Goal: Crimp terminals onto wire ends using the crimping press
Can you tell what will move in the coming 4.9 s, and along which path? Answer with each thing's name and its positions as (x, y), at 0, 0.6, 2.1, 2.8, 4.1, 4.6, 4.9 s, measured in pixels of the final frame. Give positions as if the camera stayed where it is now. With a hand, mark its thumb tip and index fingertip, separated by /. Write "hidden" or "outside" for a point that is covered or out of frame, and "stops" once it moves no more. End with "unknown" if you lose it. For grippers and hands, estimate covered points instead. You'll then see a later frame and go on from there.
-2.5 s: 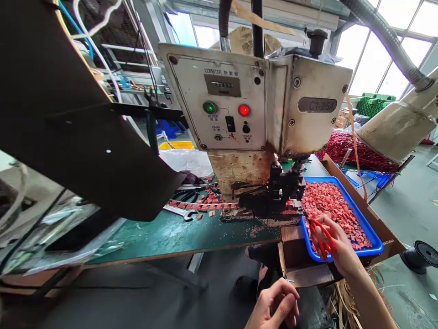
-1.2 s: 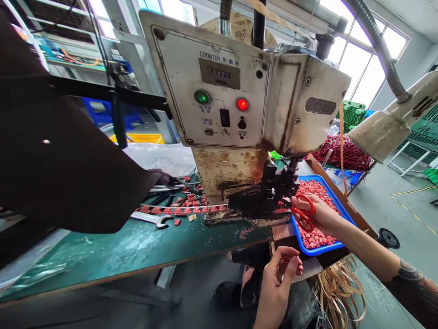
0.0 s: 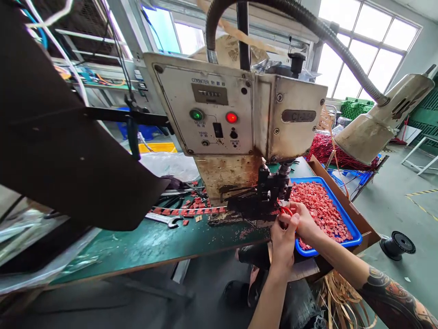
red-handled scissors: (286, 211) (304, 229) (288, 234) (311, 294) (303, 304) (297, 306) (294, 307)
short red terminal strip piece: hidden hidden (281, 207) (293, 257) (276, 279) (271, 282) (266, 276)
right hand: (274, 217)/(286, 215) (296, 224)/(299, 227) (281, 237)/(288, 240) (299, 290)/(310, 296) (297, 299)/(298, 299) (291, 300)/(292, 297) (290, 299)/(289, 293)

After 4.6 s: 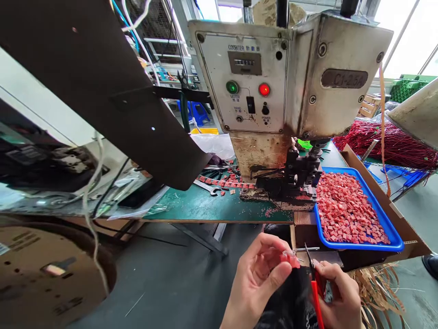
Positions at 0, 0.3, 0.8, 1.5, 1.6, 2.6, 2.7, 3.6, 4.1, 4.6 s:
red-handled scissors: (315, 289) (311, 288) (317, 281) (313, 290) (314, 291) (313, 294) (313, 295) (308, 298) (323, 280) (308, 289)
short red terminal strip piece: (292, 259) (287, 252) (288, 241) (292, 251) (291, 251) (291, 254) (291, 255) (290, 260) (282, 264) (278, 282)
left hand: (289, 262)/(286, 255) (291, 256)/(280, 253) (292, 243)/(284, 235) (300, 258)/(291, 248) (299, 259)/(290, 251) (301, 263)/(291, 255) (301, 263)/(291, 255) (299, 267)/(288, 260) (287, 265)/(276, 265) (287, 290)/(275, 284)
right hand: (309, 281)/(310, 279) (308, 280)/(308, 274) (312, 303)/(311, 266) (313, 317)/(305, 271) (308, 318)/(304, 277) (299, 303)/(310, 300) (298, 306)/(312, 301) (297, 294)/(305, 302) (303, 282)/(307, 267) (283, 286)/(289, 275)

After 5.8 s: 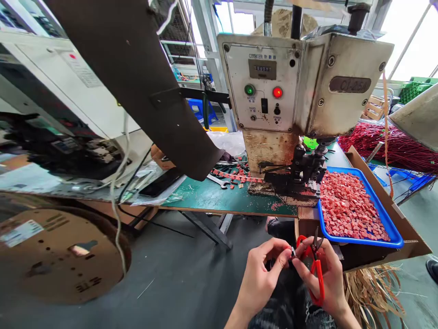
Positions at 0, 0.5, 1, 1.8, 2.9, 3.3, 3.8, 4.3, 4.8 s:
red-handled scissors: (314, 266) (320, 263) (313, 267) (301, 298) (310, 275) (314, 278) (319, 296) (304, 304) (300, 293)
short red terminal strip piece: (292, 252) (294, 258) (289, 256) (284, 249) (291, 265) (291, 267) (285, 249) (287, 260) (285, 262)
left hand: (296, 250)/(293, 257) (297, 257)/(292, 267) (295, 259)/(292, 269) (282, 248)/(281, 259) (290, 263)/(288, 276) (290, 264)/(284, 280) (281, 249)/(280, 258) (288, 258)/(282, 271) (287, 260)/(284, 272)
right hand: (294, 259)/(301, 249) (299, 260)/(306, 250) (292, 261)/(298, 247) outside/(293, 293) (286, 280)/(297, 280) (286, 287)/(299, 284) (314, 322)/(311, 280) outside/(297, 282) (298, 320)/(294, 286)

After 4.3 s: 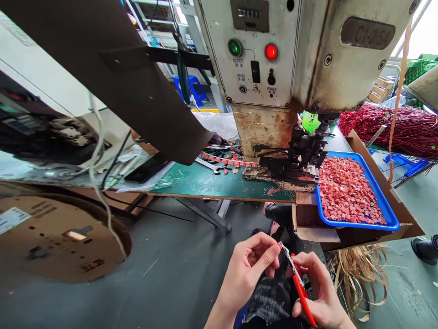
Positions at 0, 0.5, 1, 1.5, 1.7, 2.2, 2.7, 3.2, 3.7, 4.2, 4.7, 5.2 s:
red-handled scissors: (299, 286) (296, 277) (295, 280) (298, 282) (298, 283) (289, 277) (271, 281) (275, 275) (278, 280) (275, 275) (250, 274) (259, 277)
short red terminal strip piece: (283, 248) (281, 249) (279, 249) (278, 252) (279, 252) (273, 249) (257, 254) (261, 250) (261, 256) (242, 249) (225, 227) hidden
left hand: (284, 246)/(277, 258) (283, 248)/(279, 258) (280, 249)/(277, 262) (279, 250)/(275, 263) (280, 251)/(276, 264) (275, 247)/(269, 260) (262, 250)/(254, 263) (266, 248)/(261, 259) (265, 254)/(259, 265) (247, 249)/(243, 258) (229, 227)/(227, 230) (226, 169)/(226, 168)
right hand: (299, 319)/(292, 266) (293, 305)/(290, 269) (283, 297)/(280, 265) (282, 288)/(288, 276) (281, 281)/(292, 278) (279, 276)/(287, 271) (266, 280)/(273, 275) (250, 279)/(270, 270) (251, 271)/(271, 272) (251, 275)/(265, 268) (250, 286)/(245, 249) (255, 285)/(252, 272)

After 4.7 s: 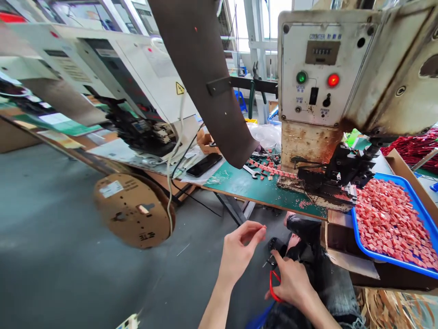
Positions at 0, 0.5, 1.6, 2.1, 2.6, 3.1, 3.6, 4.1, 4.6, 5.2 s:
red-handled scissors: (274, 281) (283, 288) (236, 187) (243, 180) (237, 179) (301, 249) (364, 205) (358, 197) (357, 201) (358, 201)
left hand: (268, 228)/(265, 231) (265, 174)/(265, 172) (245, 192)/(233, 181) (251, 182)/(241, 178) (249, 183)/(235, 176) unknown
right hand: (274, 294)/(271, 254) (279, 294)/(276, 279) (308, 280)/(300, 269) (357, 253)/(347, 250) (319, 256)/(313, 254) (299, 263)/(293, 248) (364, 207)/(352, 198) (362, 204)/(349, 194) (363, 205)/(353, 205) (362, 202)/(351, 201)

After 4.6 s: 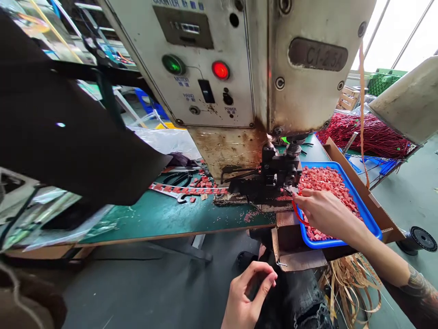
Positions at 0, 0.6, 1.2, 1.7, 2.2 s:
red-handled scissors: (297, 206) (298, 205) (295, 207) (223, 252) (180, 223)
left hand: (273, 276)/(274, 281) (264, 289)/(262, 295) (264, 285)/(262, 291) (249, 292)/(250, 298) unknown
right hand: (304, 206)/(297, 209) (302, 204)/(294, 205) (301, 209)/(292, 201) (233, 253)/(225, 254) (207, 242)/(193, 235)

